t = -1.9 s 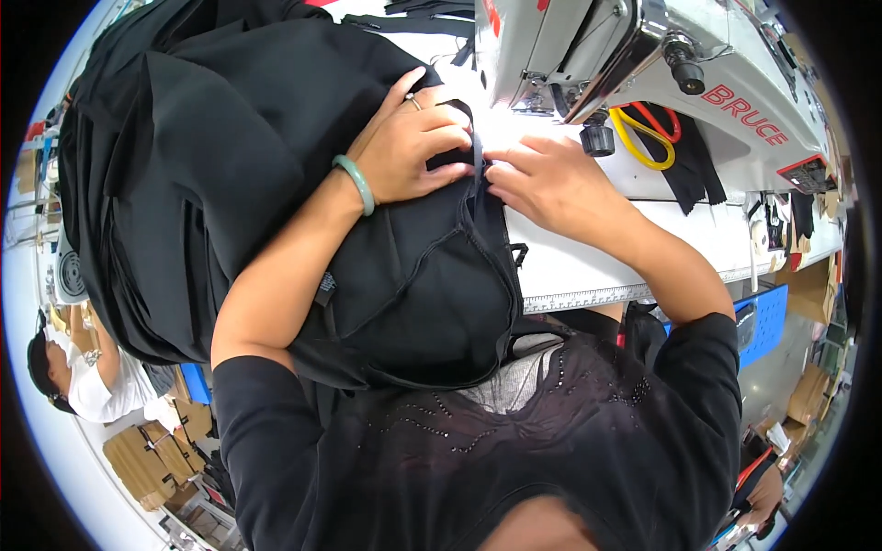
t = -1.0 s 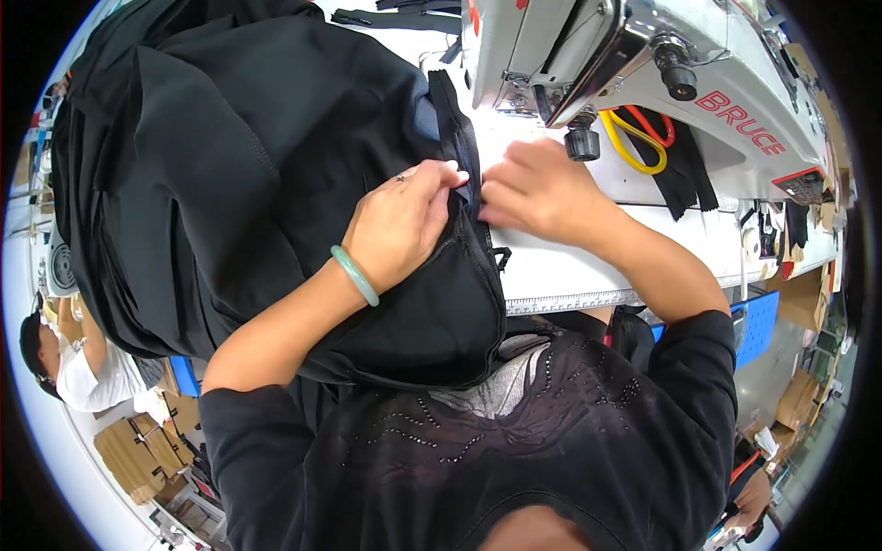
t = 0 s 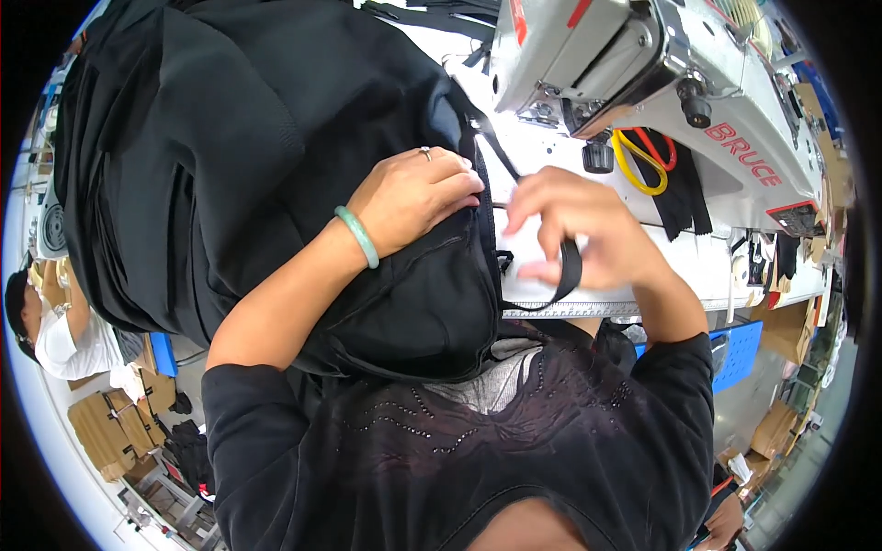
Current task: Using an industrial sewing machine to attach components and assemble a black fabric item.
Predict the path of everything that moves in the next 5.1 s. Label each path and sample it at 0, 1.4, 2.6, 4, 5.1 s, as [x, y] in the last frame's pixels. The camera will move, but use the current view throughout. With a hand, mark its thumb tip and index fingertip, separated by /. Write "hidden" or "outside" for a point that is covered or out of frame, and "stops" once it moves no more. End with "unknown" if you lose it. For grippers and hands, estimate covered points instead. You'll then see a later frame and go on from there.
black zippered garment: [283, 182] [288, 174] [293, 174] [292, 174] [303, 170]
long black fabric strip: [569, 262] [535, 252] [539, 260] [543, 262] [536, 259]
left hand: [469, 201]/[474, 187] [473, 199]/[462, 189] [469, 189]/[466, 127] [464, 203]/[491, 167] [481, 159]/[493, 156]
right hand: [531, 287]/[572, 259] [498, 185]/[487, 161] [506, 181]/[488, 168] [518, 196]/[498, 181] [538, 184]/[508, 165]

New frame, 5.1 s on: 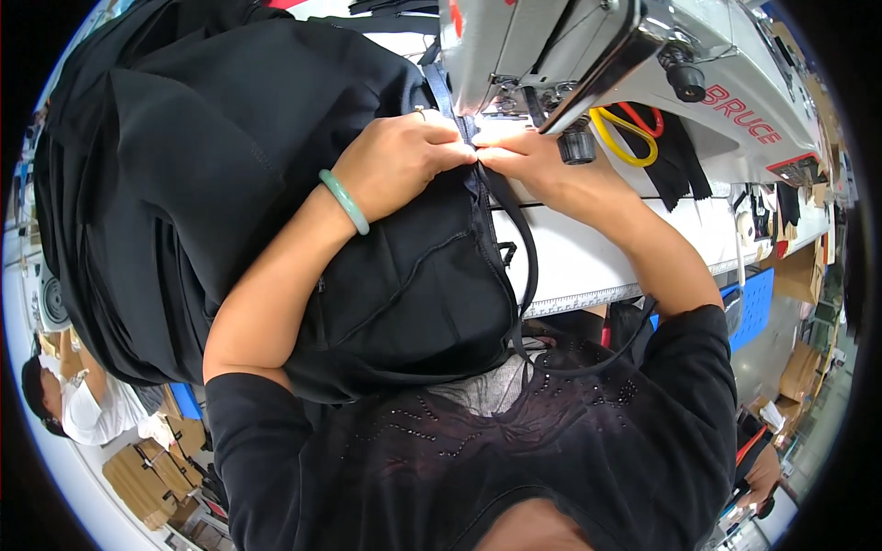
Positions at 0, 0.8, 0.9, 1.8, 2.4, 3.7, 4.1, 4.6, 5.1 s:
black zippered garment: [276, 207] [282, 191] [284, 191] [292, 193] [264, 216] [268, 200] [268, 187] [277, 182] [277, 185]
long black fabric strip: [531, 255] [529, 244] [530, 245] [529, 251] [509, 234] [521, 223] [535, 239] [536, 219] [545, 225]
left hand: [455, 161]/[468, 155] [443, 146]/[461, 142] [446, 149]/[463, 143] [440, 144]/[460, 139] [291, 213]/[205, 203] [462, 193]/[501, 167] [439, 170]/[456, 152] [450, 165]/[460, 143] [457, 158]/[461, 146]
right hand: [521, 175]/[486, 160] [498, 145]/[516, 148] [499, 145]/[513, 148] [519, 145]/[524, 144] [520, 301]/[487, 268] [502, 308]/[499, 298] [539, 211]/[513, 193] [521, 147]/[523, 132] [509, 154]/[513, 149]

